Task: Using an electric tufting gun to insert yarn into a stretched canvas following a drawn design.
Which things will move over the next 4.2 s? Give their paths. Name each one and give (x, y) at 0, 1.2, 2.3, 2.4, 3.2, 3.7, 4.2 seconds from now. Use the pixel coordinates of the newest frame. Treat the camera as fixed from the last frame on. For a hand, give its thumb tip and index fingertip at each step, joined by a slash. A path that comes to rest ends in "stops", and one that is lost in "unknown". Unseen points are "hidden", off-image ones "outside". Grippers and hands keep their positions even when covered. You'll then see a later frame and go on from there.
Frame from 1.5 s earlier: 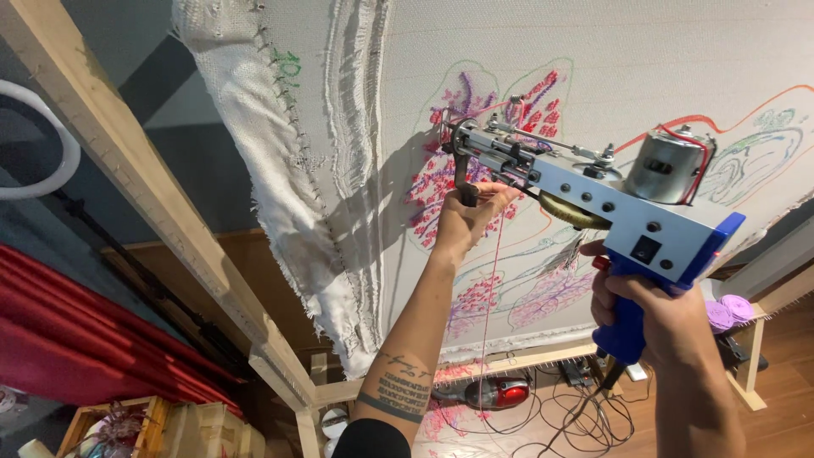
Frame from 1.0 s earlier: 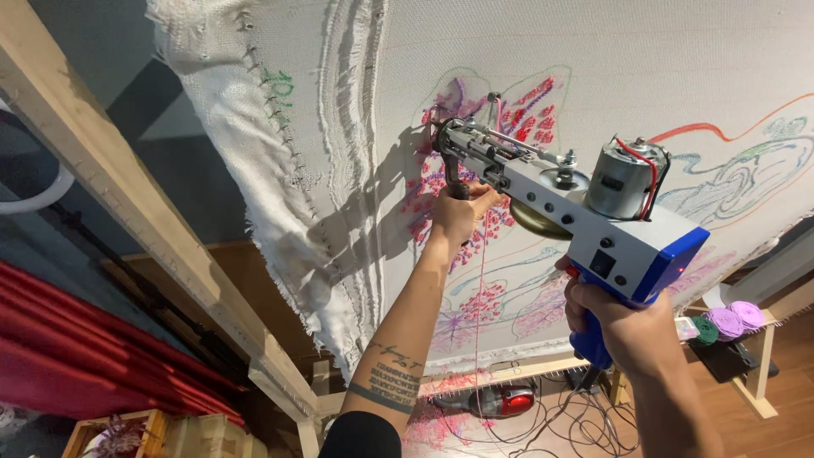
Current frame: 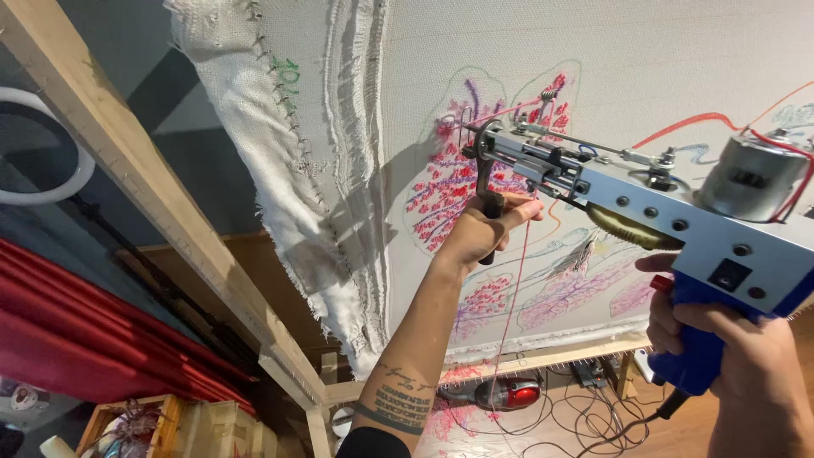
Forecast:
blue and silver electric tufting gun: (674, 225) (634, 213) (602, 206) (611, 207) (696, 222) (662, 222) (609, 209)
pink yarn strand: (521, 265) (504, 265) (504, 254) (514, 254) (525, 273) (518, 276) (512, 264)
left hand: (531, 209)/(535, 206) (526, 212)/(521, 208) (517, 192)/(514, 188) (516, 194)/(517, 187) (544, 227)/(537, 227) (544, 232)/(539, 224) (526, 200)/(520, 199)
right hand: (682, 311)/(648, 262) (640, 300)/(621, 252) (601, 291)/(593, 250) (610, 293)/(598, 241) (705, 309)/(666, 262) (679, 314)/(643, 263) (610, 300)/(600, 255)

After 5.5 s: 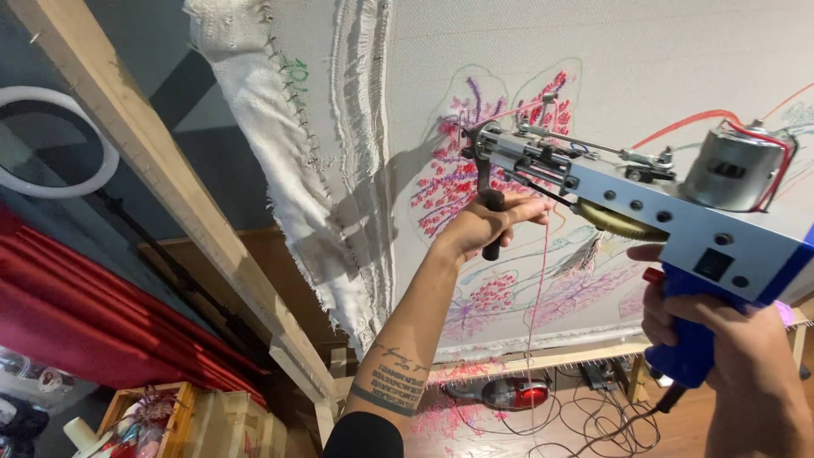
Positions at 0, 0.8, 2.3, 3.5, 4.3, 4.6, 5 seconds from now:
blue and silver electric tufting gun: (661, 218) (717, 246) (713, 264) (695, 279) (668, 292) (675, 293) (680, 289)
pink yarn strand: (543, 270) (576, 266) (575, 280) (569, 297) (519, 351) stops
left hand: (540, 210)/(546, 206) (448, 151)/(461, 156) (416, 144)/(415, 142) (491, 219)/(479, 202) (535, 291)/(544, 292) (534, 308)/(546, 304) (540, 315)/(539, 314)
right hand: (672, 314)/(644, 251) (715, 339)/(689, 274) (712, 359)/(685, 298) (702, 359)/(661, 303) (686, 350)/(649, 329) (699, 355)/(657, 335) (710, 358)/(661, 332)

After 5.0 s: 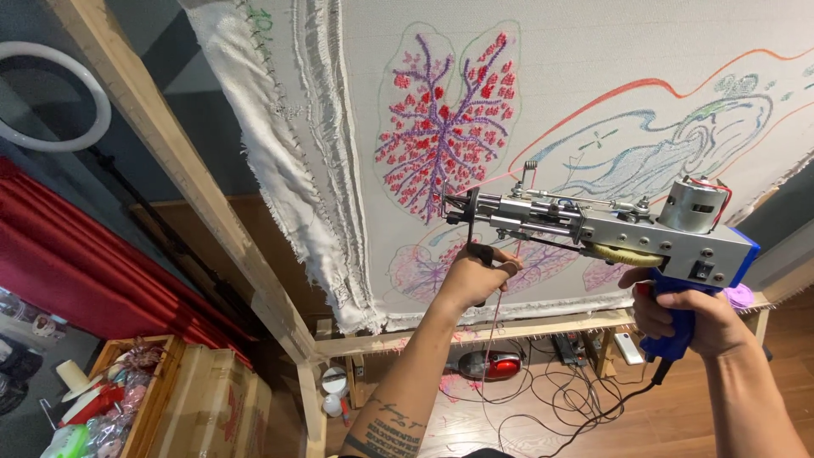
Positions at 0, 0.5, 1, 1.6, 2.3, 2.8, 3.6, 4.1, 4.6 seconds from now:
blue and silver electric tufting gun: (644, 242) (638, 243) (649, 236) (645, 195) (625, 173) (562, 167) (610, 162) (657, 174) (676, 178)
pink yarn strand: (497, 305) (503, 306) (501, 305) (509, 255) (500, 231) (489, 220) (499, 216) (511, 230) (505, 230)
left hand: (515, 268)/(515, 269) (523, 261)/(522, 256) (528, 245)/(530, 251) (522, 194)/(525, 190) (513, 163)/(518, 171) (497, 150)/(495, 152) (518, 157)/(525, 156) (535, 178)/(531, 185) (536, 176)/(531, 181)
right hand: (665, 303)/(625, 282) (661, 303)/(630, 286) (676, 299)/(636, 278) (651, 271)/(631, 231) (626, 256)/(610, 208) (549, 230)/(544, 208) (600, 236)/(595, 194) (657, 257)/(640, 206) (663, 258)/(640, 205)

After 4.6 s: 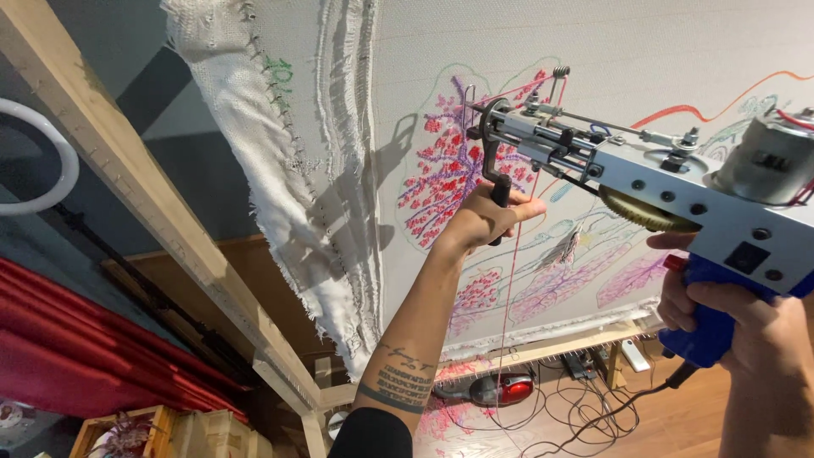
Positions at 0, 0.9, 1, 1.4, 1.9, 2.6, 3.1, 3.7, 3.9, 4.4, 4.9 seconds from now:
blue and silver electric tufting gun: (689, 209) (674, 227) (688, 229) (706, 242) (695, 247) (698, 255) (684, 258) (681, 253) (668, 247) (662, 248) (647, 238)
pink yarn strand: (513, 265) (516, 266) (533, 263) (553, 269) (541, 272) (548, 275) (539, 277) (537, 278) (527, 278) (513, 289) (506, 287)
left hand: (541, 209)/(534, 212) (481, 192)/(483, 197) (462, 170)/(449, 169) (442, 146)/(439, 141) (453, 144)/(442, 137) (424, 128)/(427, 127) (456, 151)/(437, 138) (421, 170)/(435, 179) (502, 222)/(500, 230) (538, 239)/(538, 241) (531, 240)/(525, 242)
right hand: (691, 296)/(658, 240) (686, 306)/(652, 263) (702, 313)/(666, 264) (720, 329)/(681, 276) (709, 333)/(672, 283) (716, 340)/(681, 292) (704, 342)/(666, 290) (697, 333)/(653, 286) (681, 326)/(637, 279) (676, 319)/(639, 278) (665, 312)/(630, 271)

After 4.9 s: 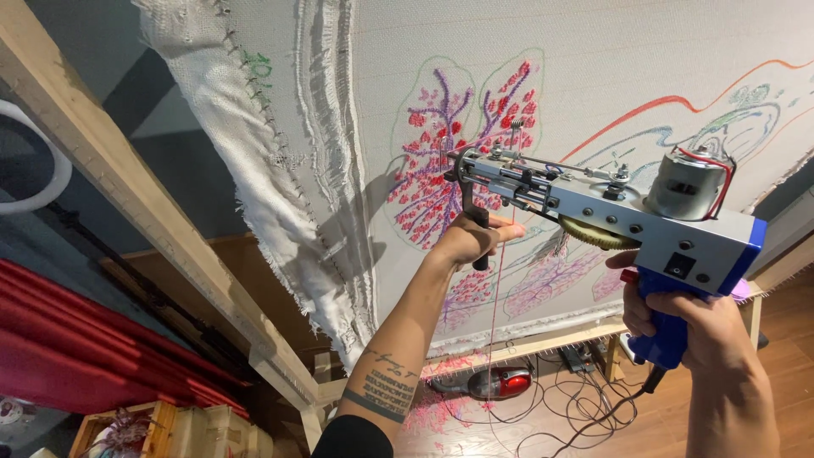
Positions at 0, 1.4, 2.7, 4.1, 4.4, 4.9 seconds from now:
blue and silver electric tufting gun: (636, 228) (558, 198) (650, 206) (601, 199) (572, 200) (556, 192)
pink yarn strand: (499, 280) (482, 253) (517, 263) (499, 262) (492, 253) (490, 241)
left hand: (522, 233)/(517, 235) (488, 182)/(484, 183) (531, 198)/(535, 200) (515, 206)/(510, 210) (500, 190)/(500, 193) (490, 180)/(488, 176)
right hand: (653, 302)/(619, 261) (558, 263)/(554, 242) (649, 293)/(631, 245) (602, 275)/(589, 242) (569, 272)/(562, 243) (552, 254)/(547, 232)

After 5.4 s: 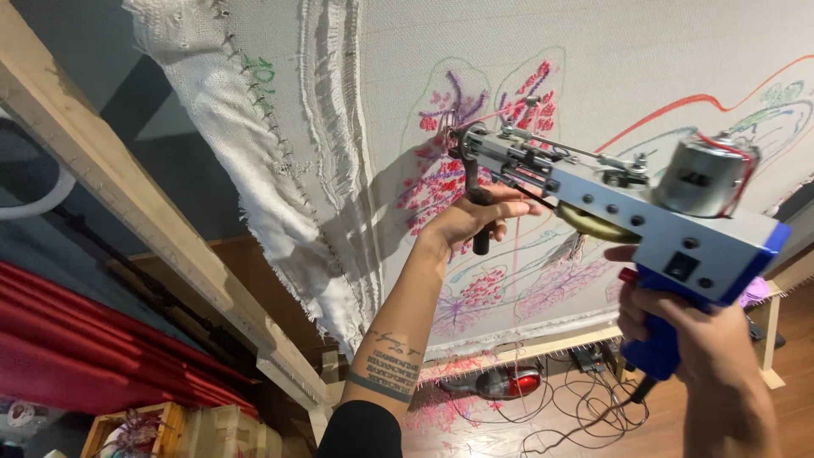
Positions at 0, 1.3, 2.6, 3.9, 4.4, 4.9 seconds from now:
blue and silver electric tufting gun: (639, 221) (694, 249) (685, 255) (663, 218) (646, 208) (576, 198)
pink yarn strand: (516, 267) (547, 277) (521, 307) (520, 268) (513, 262) (491, 249)
left hand: (521, 211)/(535, 198) (445, 157)/(432, 183) (534, 264)/(536, 260) (537, 195)/(531, 190) (531, 189)/(519, 183) (493, 169)/(484, 175)
right hand: (634, 305)/(618, 252) (692, 329)/(658, 279) (711, 340)/(667, 294) (673, 307)/(632, 261) (656, 295)/(619, 251) (578, 282)/(567, 238)

